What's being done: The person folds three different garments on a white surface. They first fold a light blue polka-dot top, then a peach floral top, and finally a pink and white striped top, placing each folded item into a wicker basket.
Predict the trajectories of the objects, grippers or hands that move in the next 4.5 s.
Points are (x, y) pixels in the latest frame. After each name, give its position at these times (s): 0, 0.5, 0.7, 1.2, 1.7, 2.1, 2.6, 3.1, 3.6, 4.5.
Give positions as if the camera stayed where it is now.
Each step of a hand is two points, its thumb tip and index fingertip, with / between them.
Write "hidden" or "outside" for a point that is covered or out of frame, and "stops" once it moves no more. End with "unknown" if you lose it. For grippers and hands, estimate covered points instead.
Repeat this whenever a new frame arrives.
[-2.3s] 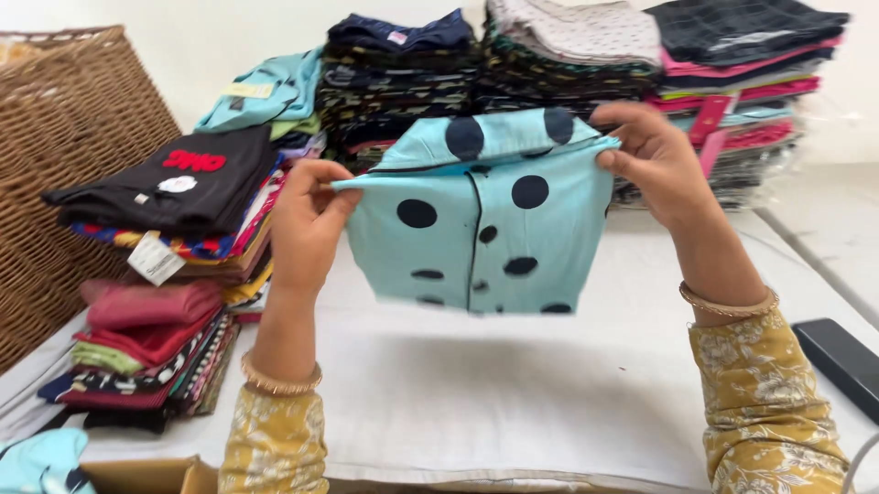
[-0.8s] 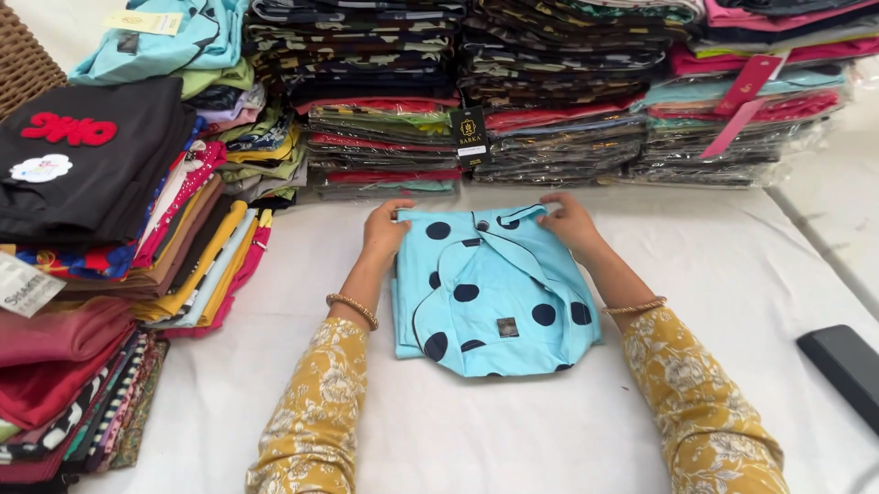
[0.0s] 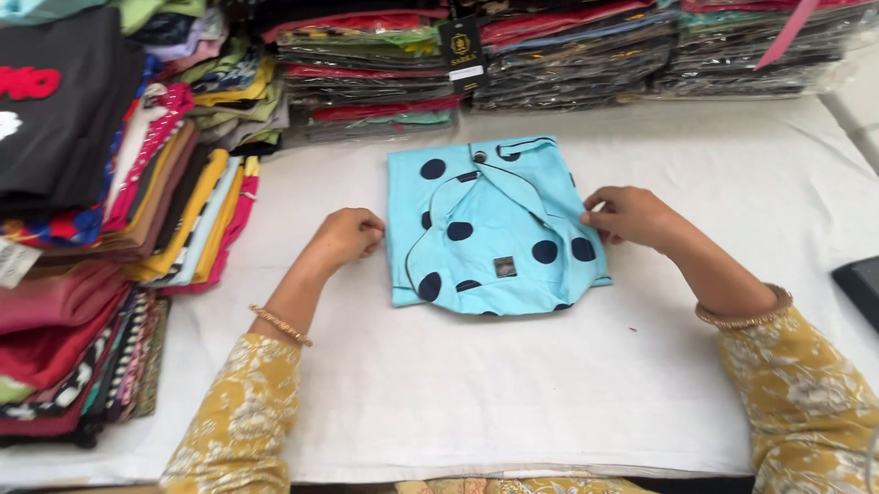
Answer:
light blue polka-dot top: (488, 226) (492, 231) (494, 231) (490, 233) (487, 238) (488, 218) (403, 267) outside (42, 357) outside
left hand: (380, 233)/(383, 230) (393, 231)/(393, 225) (397, 212)/(393, 214) (399, 244)/(403, 224) (404, 313)/(411, 294) (392, 252)/(400, 245) (149, 206)/(174, 194) outside unknown
right hand: (578, 219)/(583, 214) (577, 232)/(582, 220) (579, 231)/(584, 218) (584, 238)/(597, 210) (592, 310)/(575, 274) (593, 258)/(581, 236) (582, 151)/(570, 123) (412, 262)/(387, 244) outside (447, 279)/(419, 252)

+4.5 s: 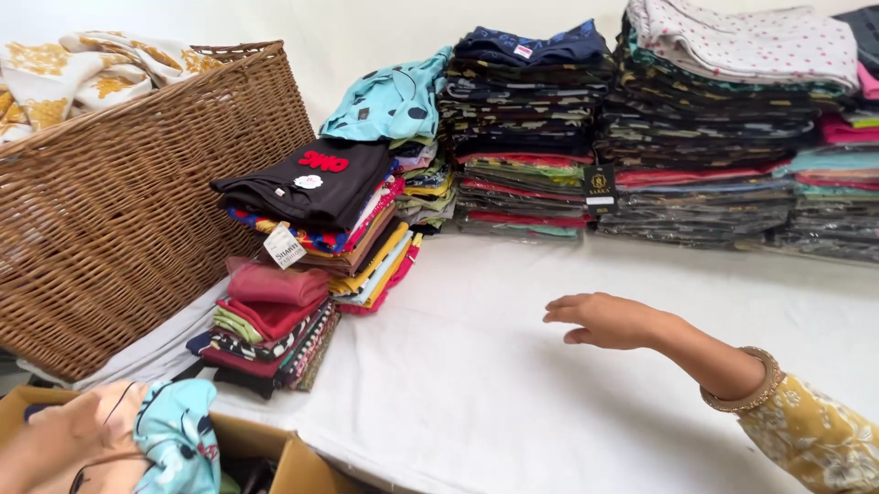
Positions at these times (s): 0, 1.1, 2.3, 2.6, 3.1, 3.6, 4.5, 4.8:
peach floral top: (96, 439) (661, 220) (633, 257) (636, 296) (586, 347) (590, 349) (593, 345) (607, 335)
left hand: (116, 419)/(108, 385) (593, 175)/(620, 123) (512, 279)/(514, 246) (408, 215)/(413, 199) (453, 250)/(449, 227) (482, 294)/(485, 280) (453, 318)/(441, 298) (531, 445)/(536, 387)
right hand: (564, 337)/(543, 314) (679, 251)/(686, 181) (774, 225)/(769, 209) outside (820, 334)/(811, 317) (749, 331)/(753, 311) (747, 394)/(708, 346) (685, 390)/(671, 374)

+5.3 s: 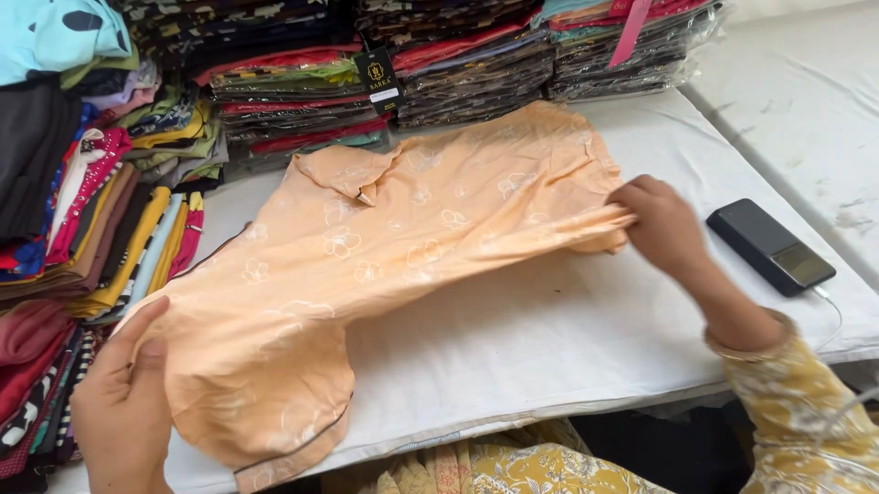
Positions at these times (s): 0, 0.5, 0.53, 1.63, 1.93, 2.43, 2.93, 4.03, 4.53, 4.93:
peach floral top: (398, 247) (431, 266) (432, 267) (467, 284) (466, 272) (456, 255) (443, 290) (459, 257) (451, 254) (453, 251)
left hand: (165, 338)/(159, 304) (259, 431)/(257, 386) (270, 436)/(272, 391) (277, 181)/(269, 163) (317, 156)/(323, 151) (306, 116)/(304, 106) (233, 197)/(247, 205) (289, 195)/(290, 168) (293, 187)/(287, 166) (277, 191)/(272, 173)
right hand: (624, 218)/(609, 206) (677, 344)/(644, 312) (670, 352)/(637, 316) (591, 149)/(590, 138) (569, 132)/(569, 118) (573, 105)/(574, 100) (632, 170)/(624, 167) (595, 136)/(607, 125) (611, 167)/(596, 145) (609, 151)/(604, 148)

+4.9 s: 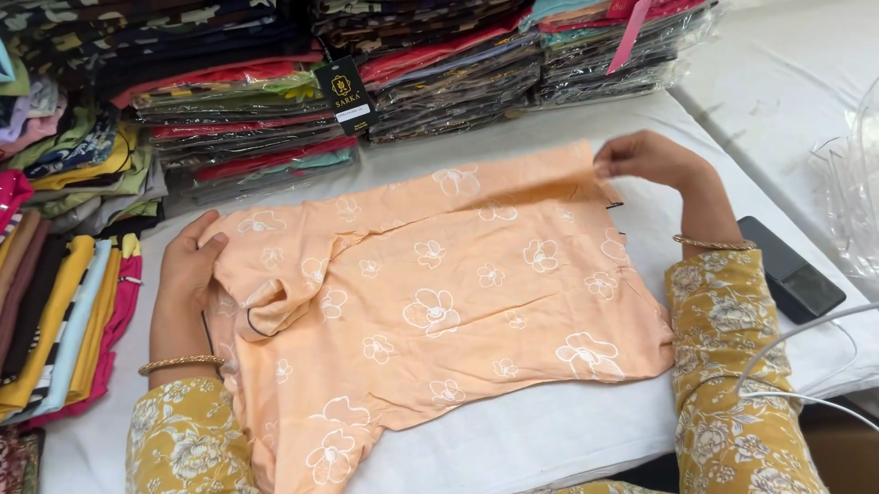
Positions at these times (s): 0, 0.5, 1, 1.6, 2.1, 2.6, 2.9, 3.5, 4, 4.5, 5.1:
peach floral top: (437, 295) (430, 300) (427, 300) (429, 300) (425, 298) (424, 302) (425, 302) (421, 303) (432, 304) (443, 295) (443, 295)
left hand: (225, 234)/(218, 212) (225, 242)/(216, 212) (228, 241)/(213, 213) (231, 238)/(224, 217) (233, 236)/(226, 216) (228, 239)/(221, 218) (229, 239)/(222, 219) (229, 243)/(222, 221) (233, 242)/(225, 218) (239, 237)/(235, 210) (235, 204)/(226, 178)
right hand: (600, 172)/(594, 168) (573, 151)/(577, 144) (625, 169)/(620, 165) (558, 203)/(537, 192) (615, 204)/(627, 199) (616, 212)/(624, 209) (623, 195)/(622, 180) (523, 201)/(486, 183) (625, 159)/(601, 154) (560, 187)/(557, 155) (548, 181)/(549, 154)

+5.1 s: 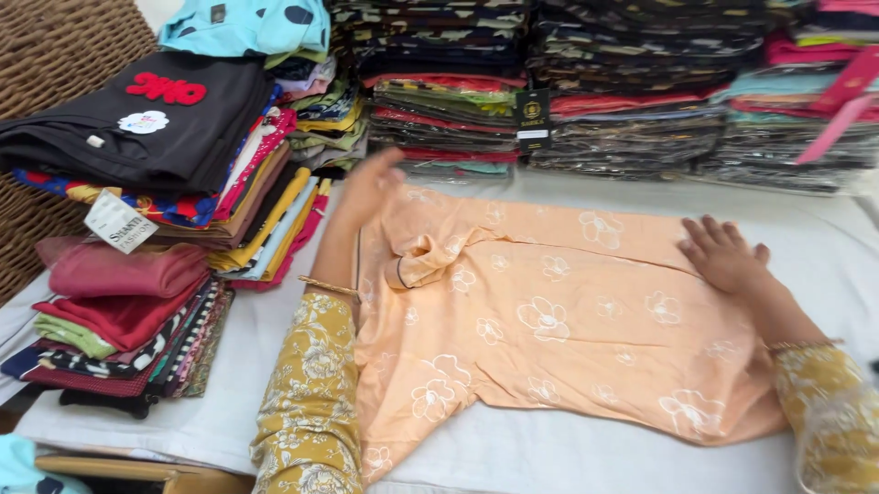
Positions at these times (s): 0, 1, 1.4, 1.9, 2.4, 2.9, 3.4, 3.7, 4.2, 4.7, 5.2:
peach floral top: (543, 309) (519, 294) (517, 298) (518, 309) (523, 294) (524, 298) (526, 300) (529, 302) (524, 302) (514, 294) (504, 305)
left hand: (400, 176)/(399, 154) (393, 268)/(378, 246) (388, 271)/(383, 250) (352, 219)/(358, 234) (384, 211)/(380, 187) (388, 218)/(393, 198) (393, 205)/(393, 202) (397, 226)/(393, 217) (370, 199)/(370, 198) (317, 242)/(297, 252) (291, 290)/(276, 274)
right hand: (681, 242)/(688, 217) (755, 394)/(772, 394) (791, 380)/(792, 369) (516, 298)/(511, 281) (415, 309)/(394, 287) (428, 273)/(411, 259) (501, 208)/(506, 220) (509, 220)/(516, 225) (477, 245)/(475, 217) (549, 353)/(538, 303) (728, 470)/(705, 397)

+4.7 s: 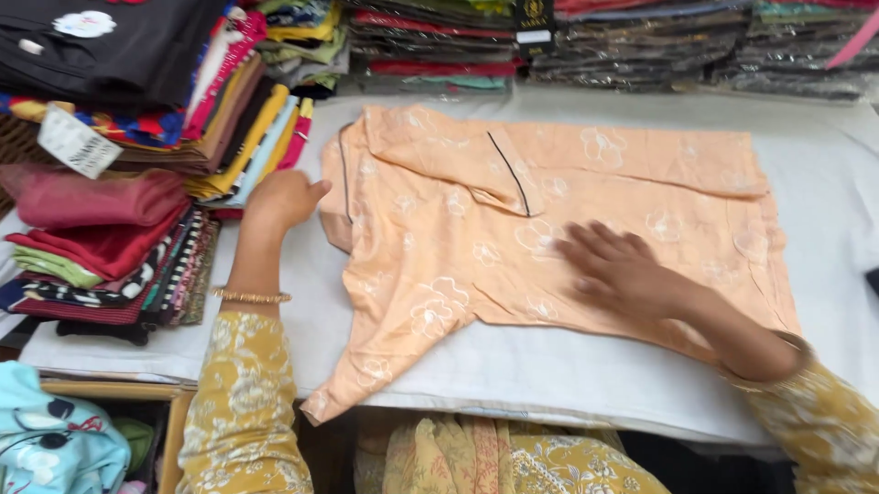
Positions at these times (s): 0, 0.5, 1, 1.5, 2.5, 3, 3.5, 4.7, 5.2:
peach floral top: (536, 231) (526, 242) (521, 241) (542, 207) (551, 226) (557, 220) stops
left hand: (327, 185)/(305, 197) (303, 236)/(286, 221) (328, 392)/(313, 377) (364, 142)/(364, 142) (348, 270)/(340, 242) (346, 238)/(335, 214) (370, 137)/(365, 131) (385, 212)/(418, 192) (439, 124)/(442, 116)
right hand: (573, 287)/(560, 240) (750, 389)/(729, 323) (777, 368)/(762, 350) (757, 208)/(747, 206) (760, 285)/(769, 248) (763, 267)/(784, 238) (679, 250)/(673, 221) stops

